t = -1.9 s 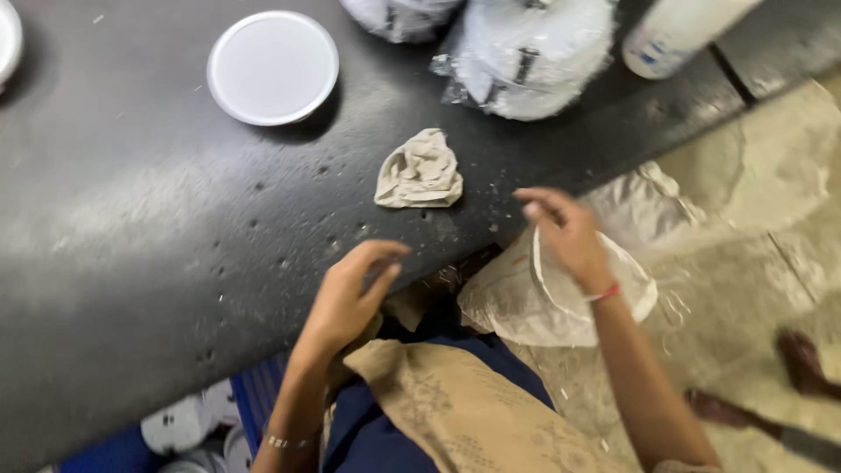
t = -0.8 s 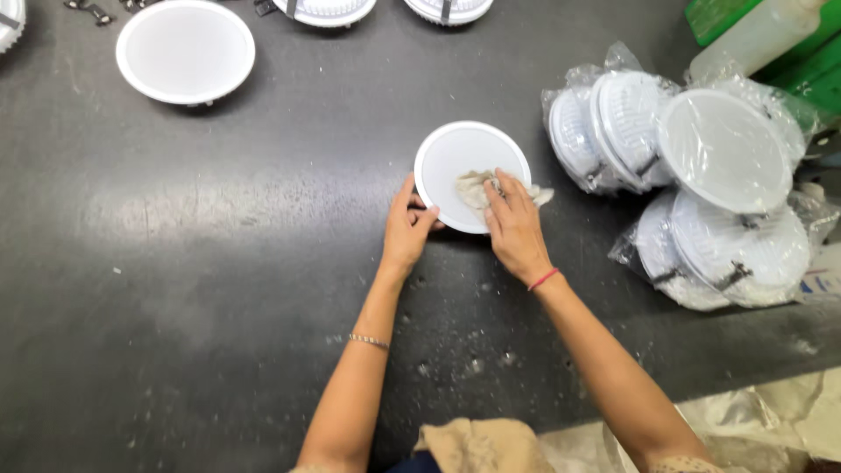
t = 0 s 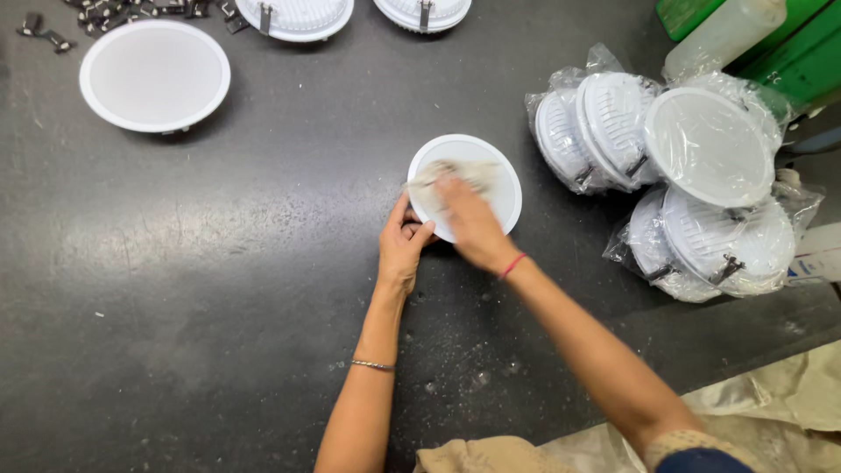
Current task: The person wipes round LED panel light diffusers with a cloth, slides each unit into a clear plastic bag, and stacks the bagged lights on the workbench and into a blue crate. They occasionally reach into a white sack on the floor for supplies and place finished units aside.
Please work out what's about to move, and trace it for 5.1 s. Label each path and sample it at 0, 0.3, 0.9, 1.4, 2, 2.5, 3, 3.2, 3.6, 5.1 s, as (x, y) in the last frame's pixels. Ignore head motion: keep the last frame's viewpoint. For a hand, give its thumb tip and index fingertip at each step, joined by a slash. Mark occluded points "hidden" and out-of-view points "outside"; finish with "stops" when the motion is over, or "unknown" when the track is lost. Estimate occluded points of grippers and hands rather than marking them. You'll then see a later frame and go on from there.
beige wiping cloth: (449, 180) (475, 137) (486, 200) (605, 268) stops
round white LED panel light: (464, 188) (463, 190) (456, 187) (464, 212) (482, 237) stops
white sack with orange print: (605, 449) (605, 449) (605, 449) (605, 449) (669, 454) outside outside outside outside outside
left hand: (433, 224)/(417, 191) (428, 222)/(412, 188) (421, 212)/(404, 185) (422, 243)/(410, 216) (666, 436)/(682, 428) outside/(624, 442) outside outside outside (380, 309)/(387, 319)
right hand: (451, 202)/(439, 168) (458, 164)/(447, 128) (487, 224)/(473, 198) (580, 311)/(582, 283) (605, 462)/(622, 450) outside outside outside outside/(637, 465) (557, 365)/(558, 316)

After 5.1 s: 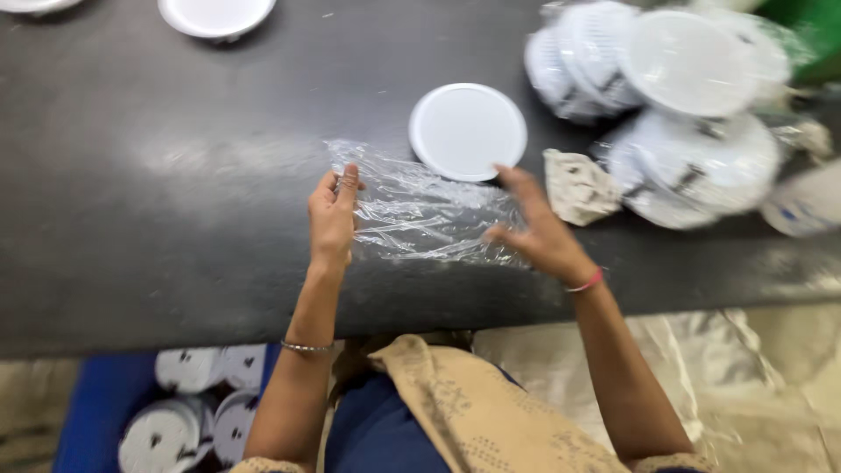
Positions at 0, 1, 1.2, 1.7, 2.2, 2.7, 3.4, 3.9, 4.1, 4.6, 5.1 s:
round white LED panel light: (468, 131) (468, 131) (472, 130) (508, 138) (446, 210) (420, 222) (400, 203) (419, 217) (434, 249) (427, 274) (431, 269)
clear plastic bag: (420, 213) (318, 200) (310, 193) (329, 187) (331, 178) (347, 210) (415, 218) (427, 223) (431, 228) (429, 249) (439, 249)
left hand: (355, 168)/(364, 190) (326, 225)/(334, 218) (337, 227)/(352, 209) (360, 225)/(369, 160) (408, 251)/(422, 192) (427, 265)/(440, 199) (391, 290)/(419, 235) (406, 233)/(407, 216) (391, 230)/(388, 220) (415, 219)/(407, 216) (472, 244)/(436, 208)
right hand: (489, 215)/(501, 182) (409, 193)/(424, 179) (449, 184)/(452, 149) (570, 108)/(561, 117) (508, 199)/(496, 204) (479, 213)/(465, 215) (461, 211)/(452, 207) (515, 190)/(489, 201) (517, 164)/(502, 160) (442, 236)/(433, 230) (444, 214)/(440, 233)

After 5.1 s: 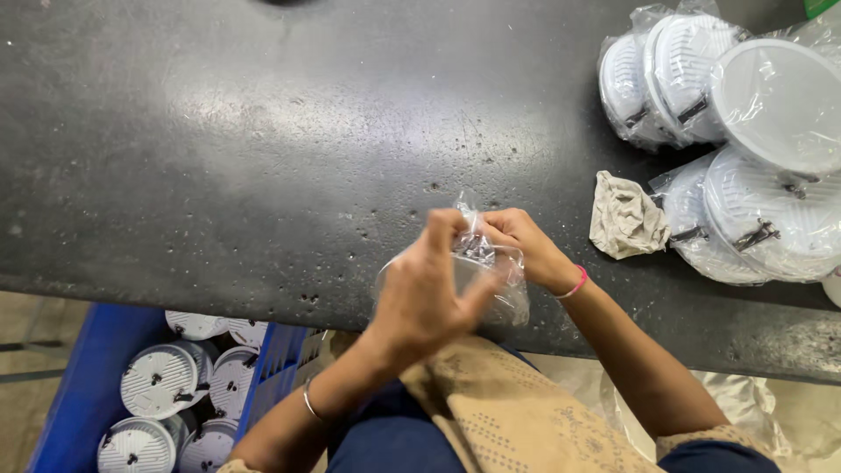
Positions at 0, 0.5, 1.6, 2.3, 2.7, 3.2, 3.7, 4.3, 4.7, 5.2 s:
round white LED panel light: (449, 286) (470, 290) (565, 160) (792, 96) (768, 93) stops
clear plastic bag: (463, 269) (469, 274) (570, 159) (792, 96) (768, 93) stops
round white LED panel light: hidden hidden outside outside outside outside outside (333, 141) (330, 165) (334, 165)
round white LED panel light: hidden hidden outside outside outside outside outside (339, 169) (329, 190) (337, 190)
left hand: (499, 272)/(468, 226) (468, 248)/(454, 224) (367, 215)/(355, 149) (373, 243)/(377, 199) (331, 165)/(293, 134) (340, 147)/(276, 112) (342, 148)/(278, 113) (291, 146)/(262, 120) (288, 161)/(290, 137) (292, 163)/(294, 143)
right hand: (472, 224)/(463, 242) (470, 227)/(465, 247) (620, 192)/(622, 154) (740, 153)/(787, 105) (503, 84)/(507, 65) outside outside (426, 142)/(415, 122) (470, 26)/(462, 24) outside

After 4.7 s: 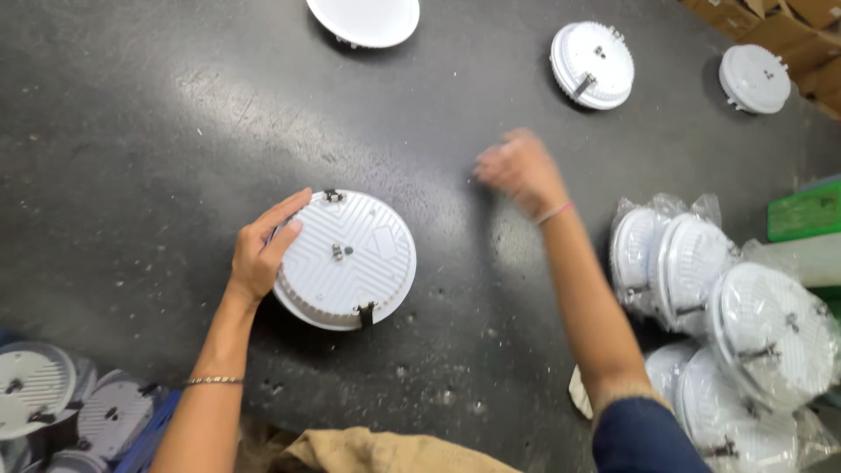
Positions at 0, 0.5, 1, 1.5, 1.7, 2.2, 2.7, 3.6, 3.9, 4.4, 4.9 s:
beige wiping cloth: (580, 392) (580, 392) (580, 392) (580, 392) (580, 392) (580, 392) (580, 392) (588, 357) (600, 422) outside outside
round white LED panel light: (346, 256) (348, 255) (348, 256) (351, 258) (365, 289) (369, 325) (420, 404) (379, 397) (401, 412) stops
round white LED panel light: (332, 276) (340, 274) (339, 277) (339, 263) (334, 251) stops
round white LED panel light: (594, 63) (597, 60) (590, 73) (510, 255) (491, 308) (531, 381) (559, 404) (518, 420) stops
round white LED panel light: (581, 74) (582, 69) (576, 82) (529, 209) (511, 256) stops
left hand: (296, 224)/(304, 197) (299, 228)/(307, 204) (298, 226)/(304, 200) (316, 233)/(313, 197) (328, 265)/(320, 225) (332, 342)/(286, 305) (372, 448)/(382, 427) outside/(374, 442) outside/(583, 443) outside outside/(571, 443)
right hand: (513, 151)/(504, 143) (598, 87)/(597, 68) (588, 105)/(590, 86) (556, 278)/(547, 265) (544, 329)/(537, 318) (565, 405)/(558, 386) (605, 461)/(601, 441) (589, 384)/(592, 361) (619, 456)/(622, 438) outside outside

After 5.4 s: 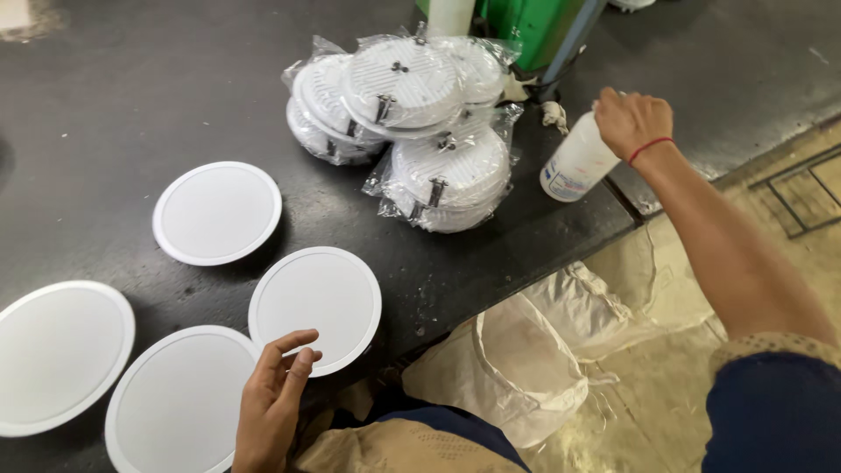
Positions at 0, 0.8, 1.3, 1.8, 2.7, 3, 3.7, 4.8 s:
beige wiping cloth: (603, 136) (634, 175) (669, 82) (502, 177) (128, 389) (125, 441) (203, 354) (295, 342)
round white LED panel light: (187, 405) (187, 405) (187, 405) (187, 405) (175, 400) (180, 397) (186, 398) (185, 382)
white plastic bottle with blue label: (581, 155) (744, 113) (600, 124) hidden hidden hidden (553, 173) (553, 173)
left hand: (307, 356)/(315, 339) (271, 371)/(280, 353) (198, 425)/(201, 407) (121, 464)/(111, 448) (190, 451)/(168, 418) (165, 454)/(174, 420) (175, 457)/(162, 428) (333, 365)/(302, 338)
right hand: (598, 103)/(610, 108) (657, 135)/(641, 152) (680, 84)/(676, 79) (450, 219)/(427, 196) (202, 372)/(154, 365) (213, 427)/(169, 427) (261, 361)/(222, 355) (335, 350)/(301, 335)

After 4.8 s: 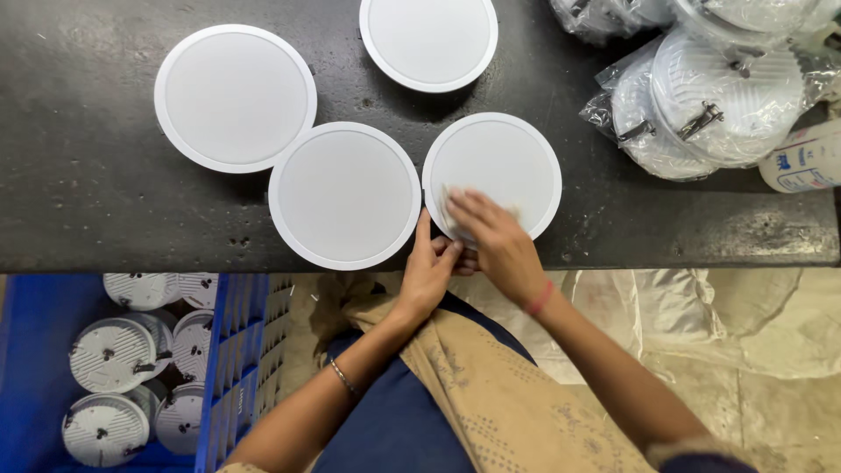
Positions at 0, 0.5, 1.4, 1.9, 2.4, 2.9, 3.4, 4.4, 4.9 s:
beige wiping cloth: (457, 208) (543, 178) (262, 139) (298, 9) (309, 63) (318, 5) (353, 63) outside outside
round white LED panel light: (235, 99) (235, 99) (258, 93) (279, 82) (278, 60) (281, 66) (269, 63) (270, 75) (270, 75)
round white LED panel light: (491, 180) (519, 168) (526, 165) stops
left hand: (457, 243)/(432, 202) (466, 215)/(443, 177) (254, 164)/(216, 133) (253, 146)/(221, 111) (248, 126)/(215, 88) (246, 127)/(215, 89) (226, 95)/(201, 59) (397, 70)/(380, 34) (395, 69)/(382, 30)
right hand: (475, 232)/(454, 202) (556, 207)/(535, 178) (298, 145)/(261, 134) (310, 37)/(284, 10) (317, 87)/(294, 72) (333, 43)/(309, 19) (375, 92)/(352, 62) (392, 8)/outside outside

